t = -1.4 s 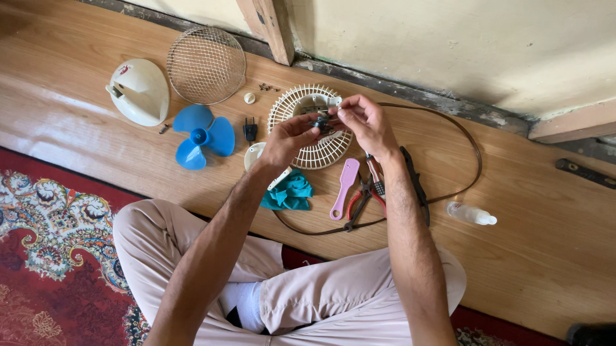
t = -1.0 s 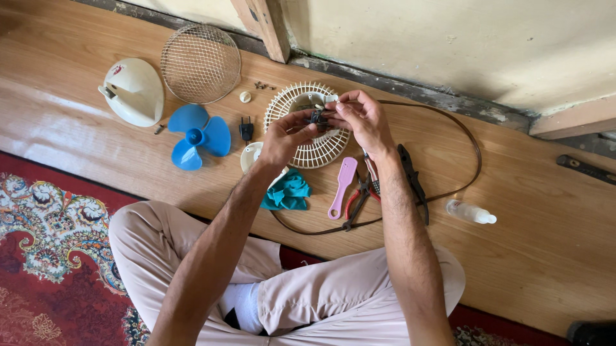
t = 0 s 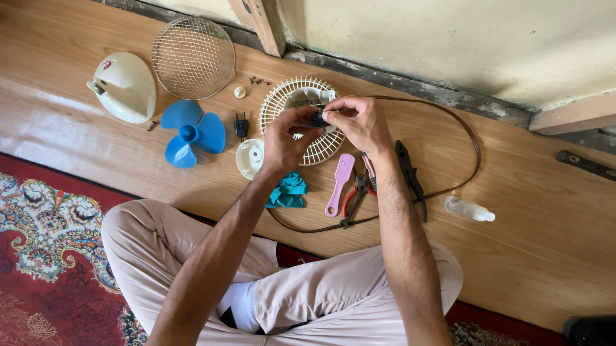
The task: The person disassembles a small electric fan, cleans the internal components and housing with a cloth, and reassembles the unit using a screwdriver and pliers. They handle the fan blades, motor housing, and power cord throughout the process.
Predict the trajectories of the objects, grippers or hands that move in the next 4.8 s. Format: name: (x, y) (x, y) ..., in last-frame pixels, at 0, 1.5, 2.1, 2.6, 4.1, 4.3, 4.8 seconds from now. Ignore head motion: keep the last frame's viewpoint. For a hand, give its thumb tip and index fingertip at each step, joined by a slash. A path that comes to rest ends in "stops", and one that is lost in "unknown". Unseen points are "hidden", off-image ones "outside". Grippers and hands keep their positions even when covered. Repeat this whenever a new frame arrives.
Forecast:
screwdriver with dotted grip: (369, 167) (369, 167) (369, 167) (369, 167) (375, 113) stops
right hand: (326, 115)/(326, 111) (329, 113)/(333, 109) (332, 116)/(328, 110) (368, 115)/(366, 110) (373, 122)/(365, 110) stops

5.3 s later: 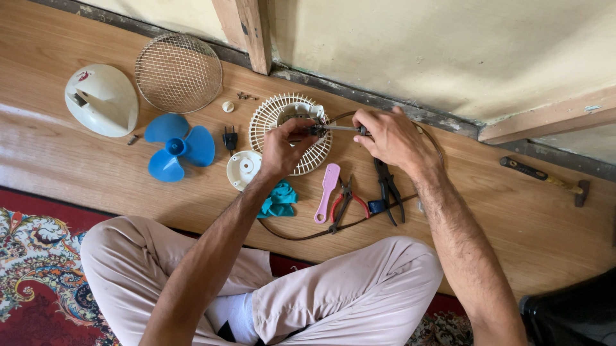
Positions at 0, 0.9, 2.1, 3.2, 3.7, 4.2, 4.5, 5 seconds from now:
screwdriver with dotted grip: (369, 129) (371, 127) (376, 121) (377, 123) (379, 118) (381, 120) (384, 130) (384, 124)
left hand: (315, 140)/(311, 123) (317, 139)/(313, 121) (322, 143)/(318, 125) (323, 144)/(322, 129) (320, 141)/(316, 123) (322, 142)/(318, 126) stops
right hand: (355, 140)/(359, 128) (353, 134)/(358, 127) (349, 132)/(353, 133) (347, 133)/(350, 138) (335, 130)/(340, 132) stops

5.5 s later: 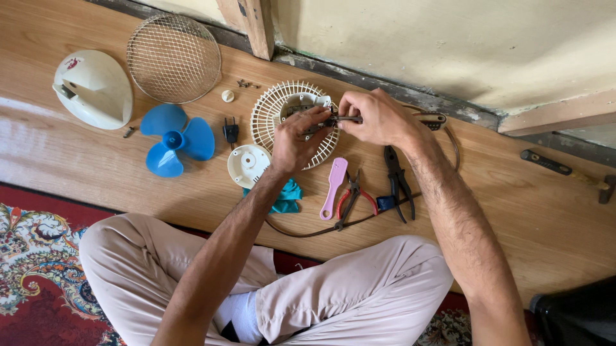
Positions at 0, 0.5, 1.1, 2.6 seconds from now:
screwdriver with dotted grip: (393, 120) (394, 115) (377, 125) (365, 137)
left hand: (329, 131)/(327, 113) (331, 131)/(329, 113) (328, 128)/(313, 101) (251, 157)/(246, 149)
right hand: (340, 126)/(345, 118) (341, 120)/(347, 123) (339, 120)/(338, 106) (326, 122)/(323, 112)

